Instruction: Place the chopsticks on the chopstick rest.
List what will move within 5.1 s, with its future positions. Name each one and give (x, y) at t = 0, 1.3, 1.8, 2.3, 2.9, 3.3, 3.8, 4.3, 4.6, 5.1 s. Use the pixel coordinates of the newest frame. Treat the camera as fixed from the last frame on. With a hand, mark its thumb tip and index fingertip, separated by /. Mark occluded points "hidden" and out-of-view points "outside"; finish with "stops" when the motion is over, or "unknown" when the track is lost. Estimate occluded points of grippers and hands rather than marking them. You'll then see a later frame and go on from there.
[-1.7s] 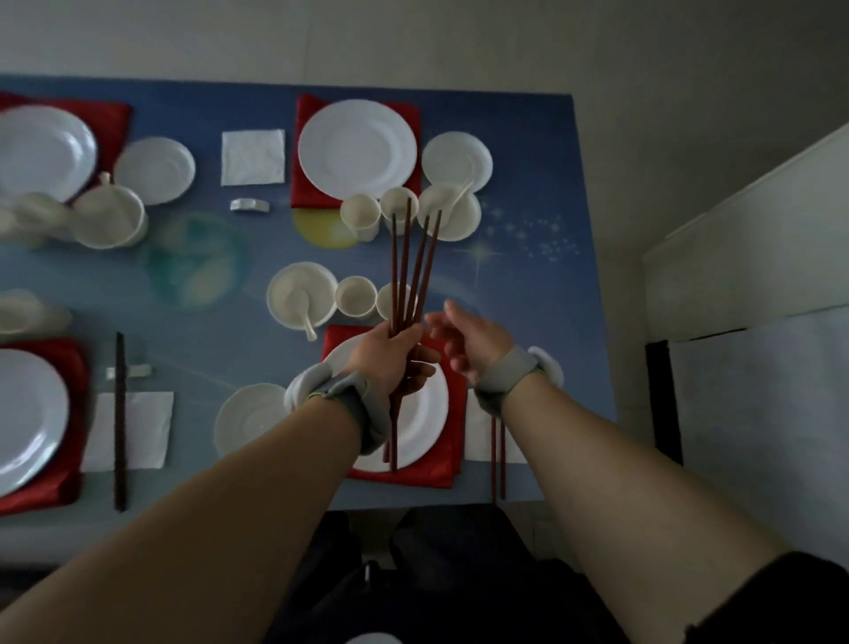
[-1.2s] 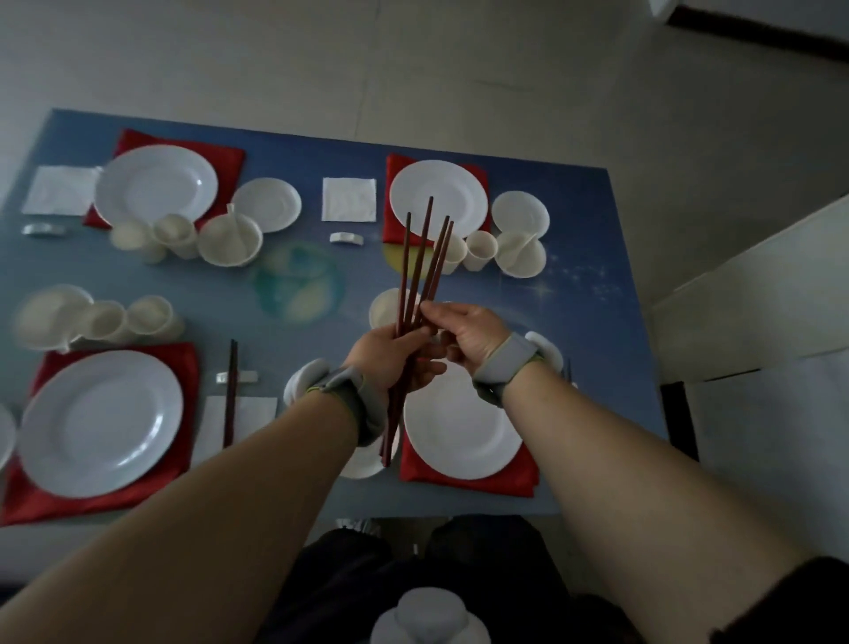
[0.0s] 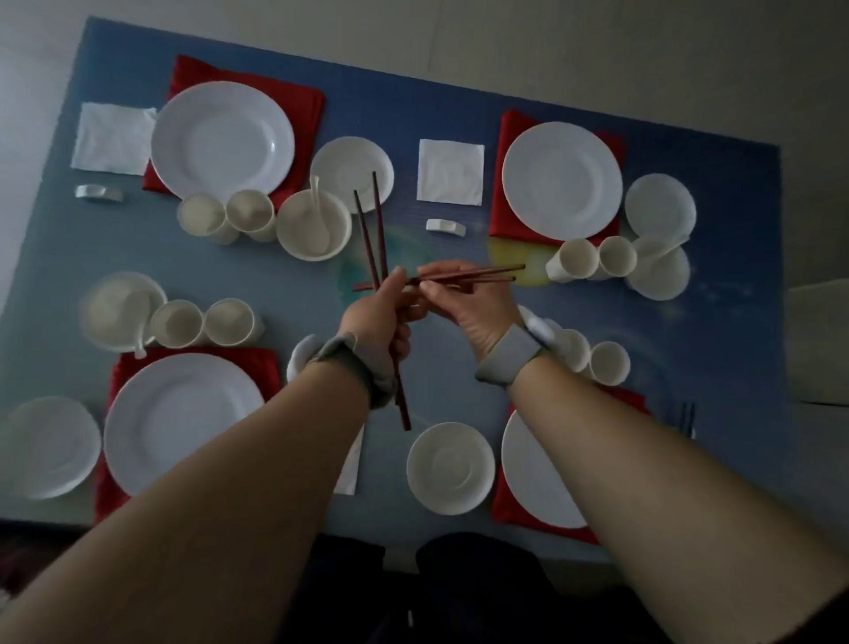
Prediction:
pair of dark red chopsticks: (444, 277) (435, 185) (448, 177) (452, 184) (455, 172) (449, 172) (452, 178) (458, 171) stops
pair of dark red chopsticks: (383, 295) (407, 184) (426, 168) (431, 175) (427, 173) (409, 188) (429, 185) (433, 185) (438, 197) (438, 203)
left hand: (405, 273)/(420, 301) (433, 202)/(431, 203) (445, 179)/(439, 182) (451, 183)/(447, 183) (446, 187)/(440, 193) (418, 202)/(419, 213) (421, 215)/(423, 210) (442, 207)/(440, 210) (449, 219)/(445, 216) (446, 221)/(445, 218)
right hand: (422, 285)/(421, 273) (427, 218)/(430, 218) (444, 200)/(448, 202) (445, 199)/(445, 208) (453, 204)/(455, 212) (467, 213)/(467, 221) (480, 239)/(473, 240) (453, 221)/(453, 237) (453, 230)/(454, 239) (455, 229)/(456, 241)

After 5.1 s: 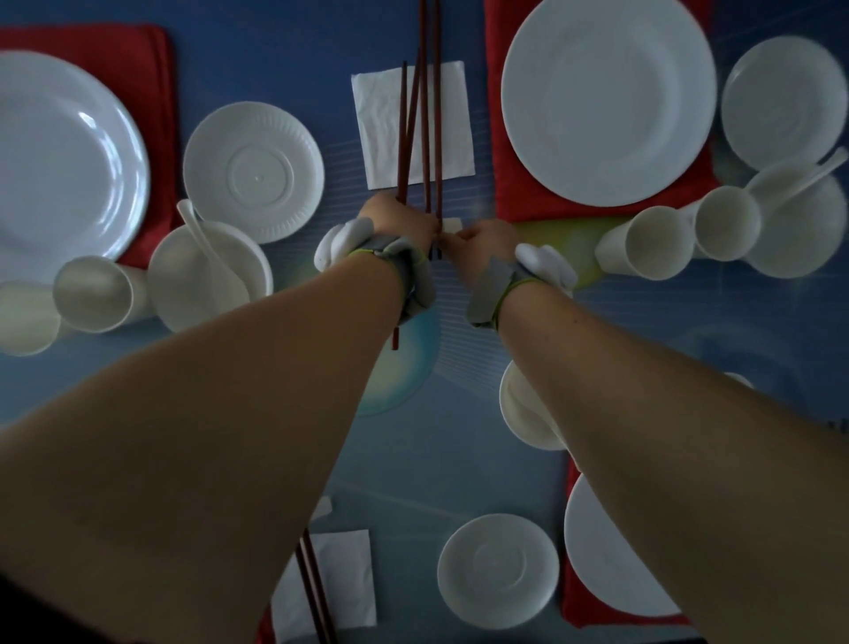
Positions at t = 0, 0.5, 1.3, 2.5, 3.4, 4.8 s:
pair of dark red chopsticks: (402, 194) (397, 209) (317, 473) hidden hidden hidden
left hand: (423, 218)/(419, 220) (421, 211)/(428, 233) (324, 464)/(336, 529) unknown
right hand: (441, 229)/(446, 242) (462, 226)/(457, 246) (328, 420)/(333, 410) unknown

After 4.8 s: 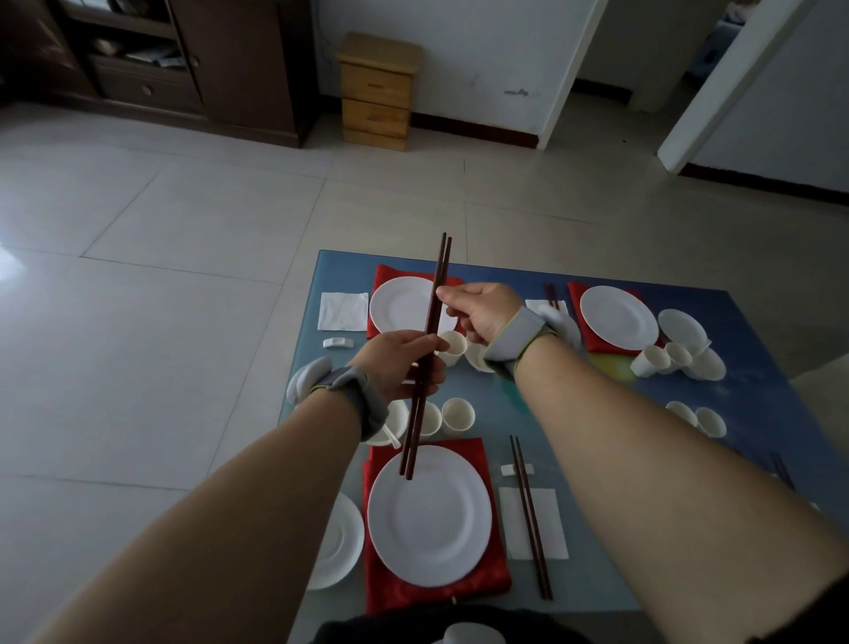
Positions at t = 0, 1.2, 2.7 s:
pair of dark red chopsticks: (427, 356) (382, 278) (336, 307)
left hand: (435, 339)/(448, 350) (406, 314)/(412, 317) (339, 323)/(334, 326)
right hand: (438, 287)/(436, 295) (408, 342)/(411, 335) (334, 338)/(346, 342)

